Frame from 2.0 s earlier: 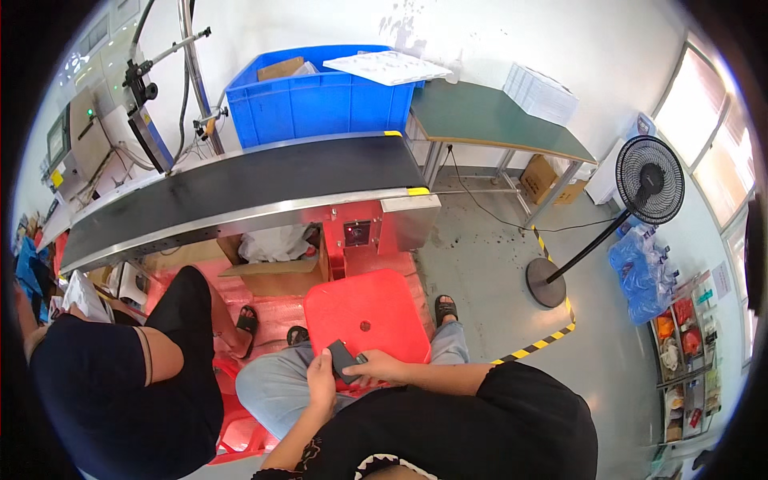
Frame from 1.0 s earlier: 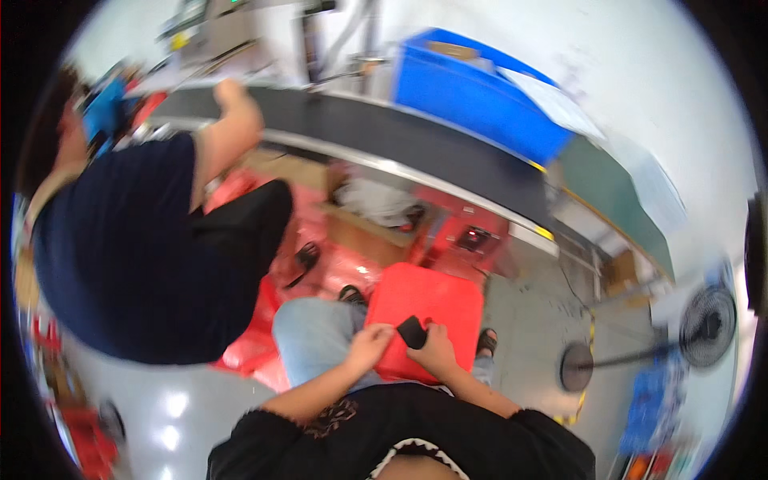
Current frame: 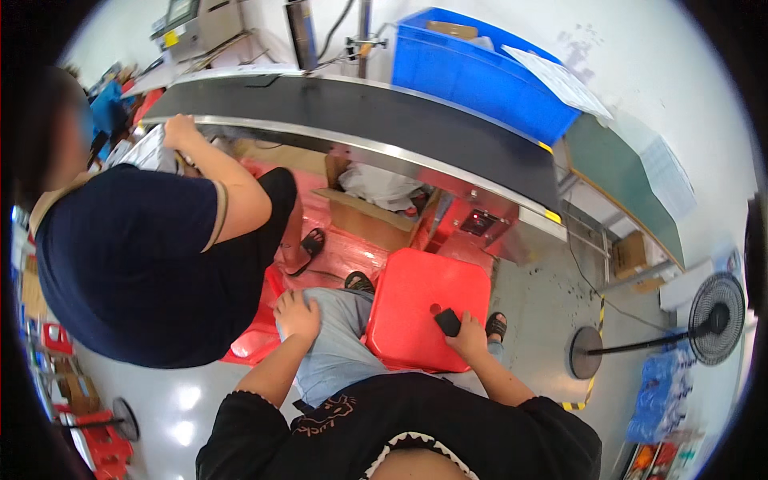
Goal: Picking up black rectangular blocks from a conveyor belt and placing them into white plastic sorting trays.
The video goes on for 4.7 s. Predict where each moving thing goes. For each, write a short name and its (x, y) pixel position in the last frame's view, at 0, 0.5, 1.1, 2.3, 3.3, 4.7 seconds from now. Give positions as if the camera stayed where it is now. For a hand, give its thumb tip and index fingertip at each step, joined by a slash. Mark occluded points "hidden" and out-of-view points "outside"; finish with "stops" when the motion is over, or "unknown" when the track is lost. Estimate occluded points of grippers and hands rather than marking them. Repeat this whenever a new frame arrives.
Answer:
stack of black blocks: (449, 322) (422, 334) (413, 337) (418, 105) (366, 88) (379, 83)
left hand: (311, 301)/(297, 293) (308, 303)/(295, 295) (312, 302)/(298, 294) (331, 294)/(317, 287) stops
right hand: (448, 339)/(465, 317) (425, 349)/(435, 321) (418, 351)/(425, 324) (424, 115)/(429, 91) (374, 100)/(373, 68) (384, 94)/(392, 70)

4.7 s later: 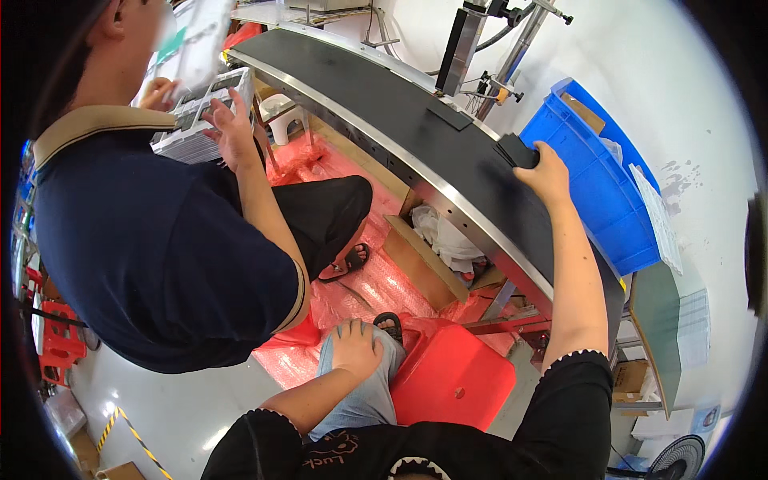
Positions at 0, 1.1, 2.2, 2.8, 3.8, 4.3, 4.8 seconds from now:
stack of black blocks: (517, 152) (525, 173) (545, 439) (464, 407) (491, 390) (467, 342) (498, 364)
white tray with green label: (192, 42) (192, 42) (443, 384) (438, 398) (465, 403) stops
left hand: (377, 342)/(366, 328) (375, 341)/(365, 326) (367, 416)/(372, 392) (397, 396)/(396, 381) (412, 397)/(399, 384) (413, 410)/(398, 395) (438, 371)/(442, 359)
right hand: (518, 169)/(534, 145) (526, 191)/(543, 179) (526, 457)/(557, 421) (457, 422)/(474, 402) (481, 399)/(497, 390) (458, 350)/(476, 354) (488, 373)/(506, 374)

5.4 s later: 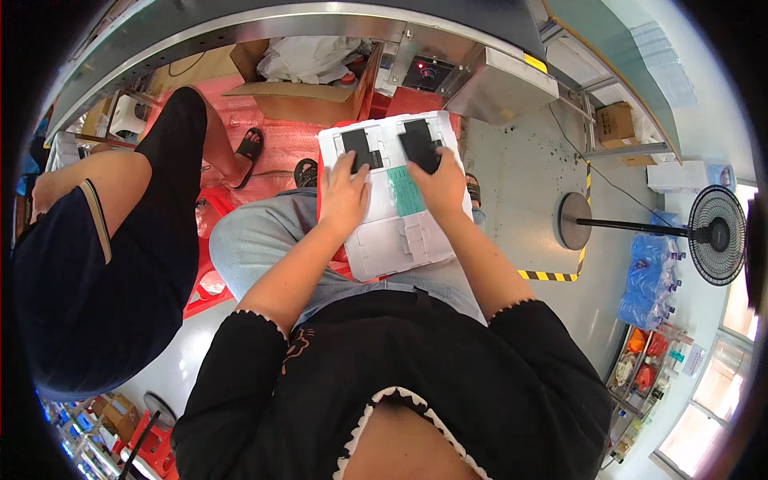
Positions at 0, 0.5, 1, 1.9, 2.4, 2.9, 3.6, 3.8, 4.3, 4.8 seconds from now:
stack of black blocks: (421, 149) (377, 189) (448, 185) (408, 217) (391, 256) (378, 235) stops
white tray with green label: (395, 196) (395, 196) (395, 196) (395, 196) (395, 196) (395, 196) (399, 193) (408, 200) (528, 252) (647, 143)
left hand: (366, 188)/(365, 168) (363, 210)/(350, 183) (364, 219)/(375, 199) (366, 244)/(360, 211) (391, 271)/(393, 226) (382, 262)/(376, 240) (356, 228)/(344, 207) (347, 209)/(338, 211) (471, 219)/(469, 223) (439, 168)/(430, 155)
right hand: (410, 169)/(439, 151) (372, 206)/(396, 190) (439, 196)/(464, 189) (400, 232)/(425, 216) (403, 256)/(400, 238) (435, 206)/(433, 184) (457, 212)/(474, 209) (457, 221)/(453, 214) (546, 293)/(547, 274) (645, 207)/(644, 193)

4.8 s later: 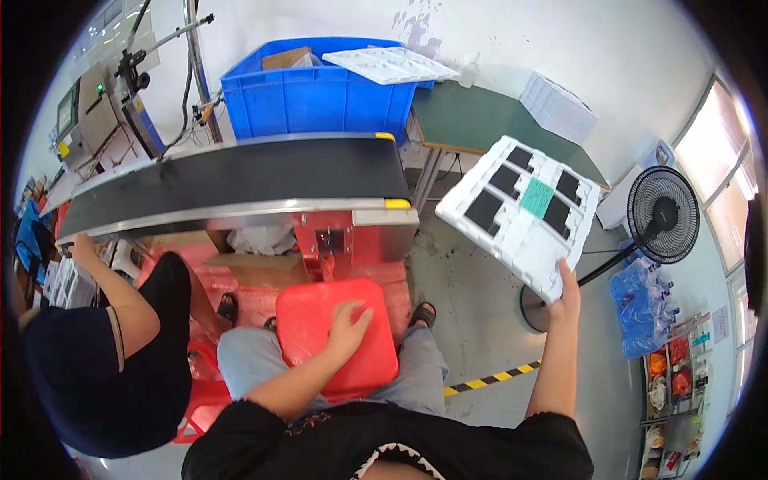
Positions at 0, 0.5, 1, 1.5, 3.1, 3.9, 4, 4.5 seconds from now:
white tray with green label: (523, 210) (475, 120) (455, 107) (430, 114) stops
stack of black blocks: hidden hidden (137, 174) (137, 174) (230, 152) (213, 152) (208, 152) (192, 148)
left hand: (367, 310)/(360, 302) (320, 315)/(294, 298) (320, 315)/(295, 298) (321, 310)/(295, 295) (326, 281)/(320, 299) (321, 277)/(324, 281) stops
right hand: (561, 261)/(560, 249) (490, 133)/(492, 132) (459, 125)/(465, 143) (509, 124)/(486, 102) (239, 162)/(243, 138) (222, 156)/(226, 139) (219, 156)/(217, 134) (197, 157)/(199, 137)

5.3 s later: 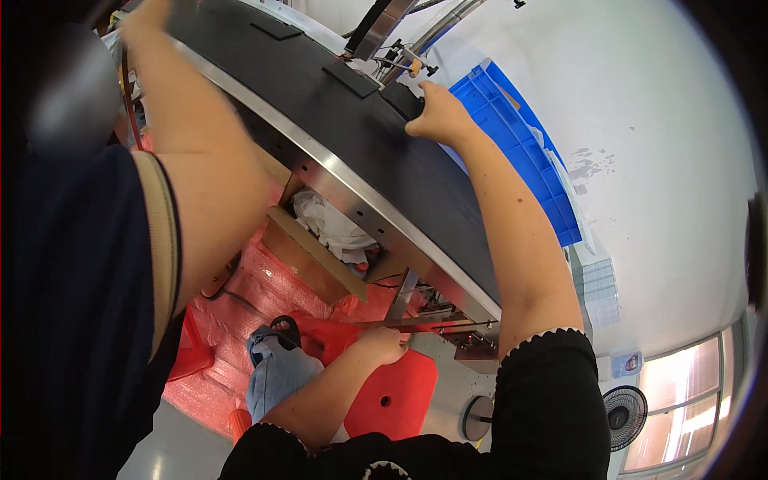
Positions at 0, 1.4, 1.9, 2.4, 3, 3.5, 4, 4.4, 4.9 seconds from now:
stack of black blocks: (403, 101) (384, 99) (414, 130) (384, 94) (407, 137) (566, 301) (568, 314) stops
plain white plastic tray: hidden hidden hidden (222, 82) (222, 82) (222, 82) (222, 82) (222, 82) (324, 154)
right hand: (411, 125)/(421, 89) (395, 119)/(403, 83) (426, 146)/(431, 110) (391, 115)/(404, 78) (416, 163)/(429, 143) (559, 311)/(570, 304) (567, 316)/(572, 322) (562, 332)/(574, 337) (440, 448)/(446, 446)

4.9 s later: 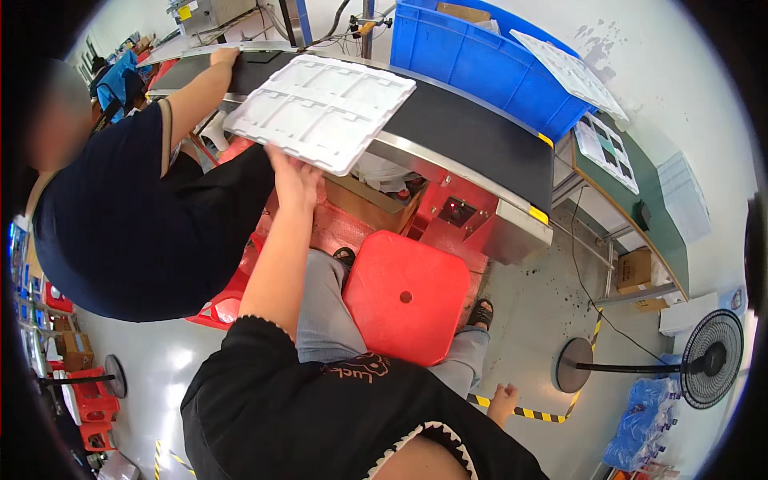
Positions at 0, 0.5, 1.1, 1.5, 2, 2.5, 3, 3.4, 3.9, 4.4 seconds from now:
plain white plastic tray: (320, 110) (334, 250) (399, 291) (406, 293) stops
black rectangular block: (259, 56) (259, 56) (259, 56) (259, 56) (259, 56) (259, 56) (451, 106) (452, 271) (445, 265) (447, 250)
black rectangular block: hidden hidden hidden hidden hidden (353, 67) (372, 137) (386, 194) (402, 254) (397, 243)
left hand: (278, 146)/(294, 144) (252, 254)/(263, 246) (354, 262)/(352, 260) (357, 269)/(350, 265) (359, 278)/(351, 276) (359, 265)/(349, 265) (423, 84)/(386, 67) (443, 114)/(423, 79) (397, 269)/(410, 238) (394, 266)/(401, 246)
right hand: (500, 383)/(510, 382) (476, 294)/(461, 290) (445, 320)/(449, 321) (447, 314)/(462, 315) (466, 299)/(470, 296) (449, 91)/(460, 81) (472, 118)/(492, 119) (456, 283)/(457, 297) (445, 288)/(457, 287) (470, 196)/(472, 184)

